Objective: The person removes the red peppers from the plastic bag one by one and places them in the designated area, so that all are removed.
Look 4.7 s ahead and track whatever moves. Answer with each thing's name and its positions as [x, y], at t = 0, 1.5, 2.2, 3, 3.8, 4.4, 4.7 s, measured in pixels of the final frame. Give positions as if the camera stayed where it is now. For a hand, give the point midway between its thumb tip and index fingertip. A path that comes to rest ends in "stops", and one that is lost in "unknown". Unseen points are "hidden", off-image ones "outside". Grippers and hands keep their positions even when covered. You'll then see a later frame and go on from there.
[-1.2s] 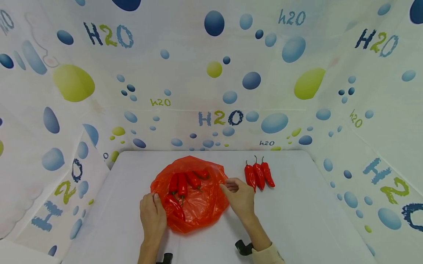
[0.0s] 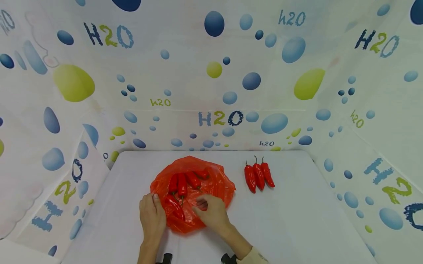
red pepper: [175, 207] [174, 206] [177, 205] [182, 200] [186, 195] [193, 188] [197, 186]
right hand: [189, 205] [176, 215] [179, 215] [184, 208] [188, 206] [195, 198] [198, 195]

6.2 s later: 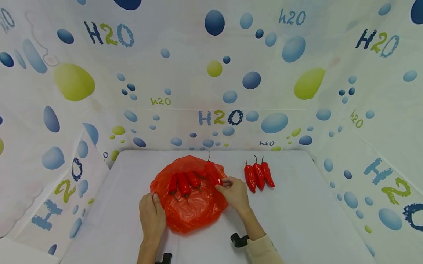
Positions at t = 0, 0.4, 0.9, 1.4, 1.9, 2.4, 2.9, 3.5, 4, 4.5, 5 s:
red pepper: [213, 175] [220, 171] [227, 170] [235, 172] [239, 176] [243, 177] [246, 178] [250, 176] stops
red pepper: [250, 177] [250, 177] [250, 177] [250, 177] [250, 177] [250, 177] [254, 175] [258, 175] stops
right hand: [213, 183] [219, 180] [225, 180] [233, 181] [237, 184] [241, 185] [244, 187] [247, 187] [250, 186] [245, 179] [227, 178]

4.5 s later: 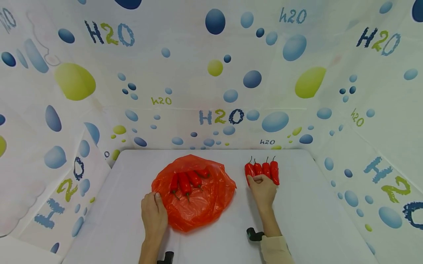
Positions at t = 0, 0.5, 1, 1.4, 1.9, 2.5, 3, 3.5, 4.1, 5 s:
right hand: [246, 178] [227, 177] [214, 177] [206, 178] [201, 176] [201, 175] [201, 175] [201, 175] [201, 172] [197, 172]

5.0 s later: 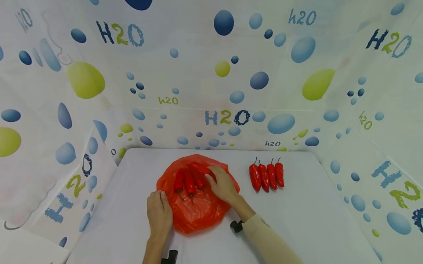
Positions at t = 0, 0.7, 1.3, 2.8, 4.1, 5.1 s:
red pepper: [202, 169] [199, 169] [207, 162] [237, 166] [263, 179] [275, 187]
right hand: [202, 171] [202, 174] [209, 172] [237, 176] [261, 190] [273, 198]

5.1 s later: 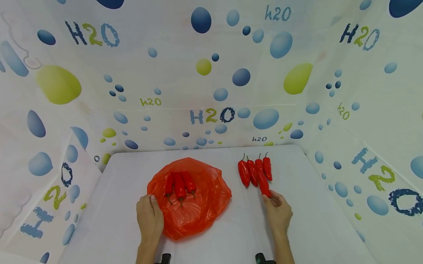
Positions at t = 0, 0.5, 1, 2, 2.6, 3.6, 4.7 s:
red pepper: [262, 181] [269, 187] [272, 191] [273, 194] stops
right hand: [262, 192] [268, 196] [272, 200] [273, 202] [272, 201] [239, 185] [192, 187]

